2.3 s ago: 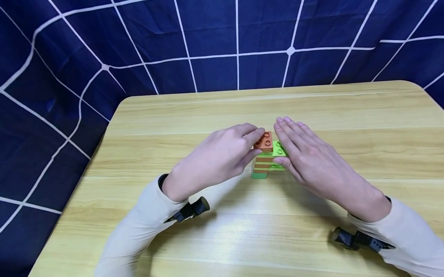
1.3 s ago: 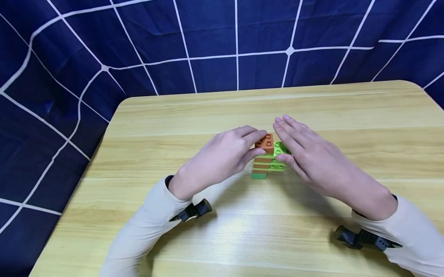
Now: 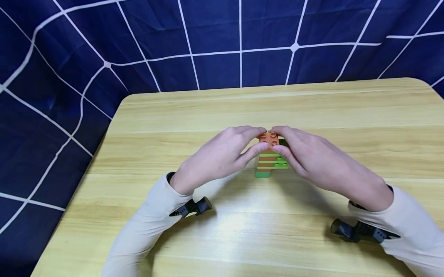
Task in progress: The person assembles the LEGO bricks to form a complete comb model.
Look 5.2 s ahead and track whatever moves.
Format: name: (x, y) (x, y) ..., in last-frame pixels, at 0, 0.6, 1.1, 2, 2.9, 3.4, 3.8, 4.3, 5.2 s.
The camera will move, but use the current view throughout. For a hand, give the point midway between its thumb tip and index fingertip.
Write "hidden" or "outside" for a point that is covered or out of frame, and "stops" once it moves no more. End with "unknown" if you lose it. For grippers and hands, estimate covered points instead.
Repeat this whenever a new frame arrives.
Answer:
right hand: (277, 141) (276, 139) (279, 140) (278, 142) (277, 133) (277, 134) (278, 136) (280, 137) (328, 152)

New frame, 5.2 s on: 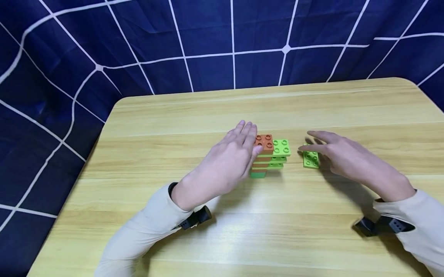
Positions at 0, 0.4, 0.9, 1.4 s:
lime green 2x4 plate: (311, 158) (308, 156) (308, 150) (309, 141)
right hand: (320, 151) (318, 155) (319, 151) (321, 142)

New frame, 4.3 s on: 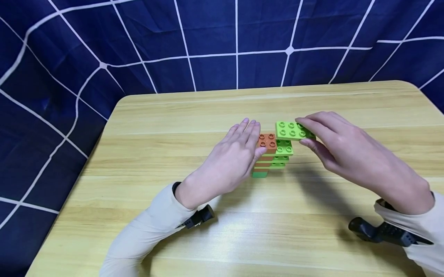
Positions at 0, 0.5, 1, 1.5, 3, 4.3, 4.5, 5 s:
lime green 2x4 plate: (295, 131) (285, 133) (280, 137) (279, 138) stops
right hand: (307, 130) (297, 132) (291, 135) (289, 136) (287, 138) (283, 133) stops

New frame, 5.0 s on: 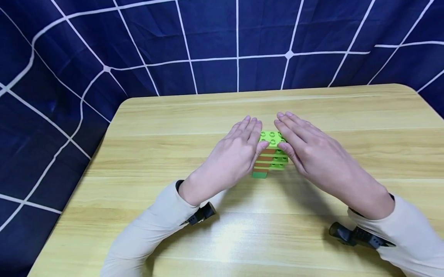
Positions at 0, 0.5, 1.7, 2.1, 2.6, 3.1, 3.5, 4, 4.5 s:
orange square brick: (268, 152) (268, 152) (268, 152) (268, 152) (268, 152) (268, 152) (268, 152) (267, 144) (262, 137)
lime green 2x4 plate: (276, 139) (276, 140) (277, 140) (277, 140) (277, 140) (277, 140) (277, 140) (275, 131) (268, 128)
left hand: (271, 133) (271, 134) (191, 111) (170, 121) (168, 131) (192, 137) (257, 143) (272, 135) (266, 129)
right hand: (284, 132) (283, 134) (366, 106) (385, 111) (389, 117) (360, 126) (309, 144) (296, 133) (284, 129)

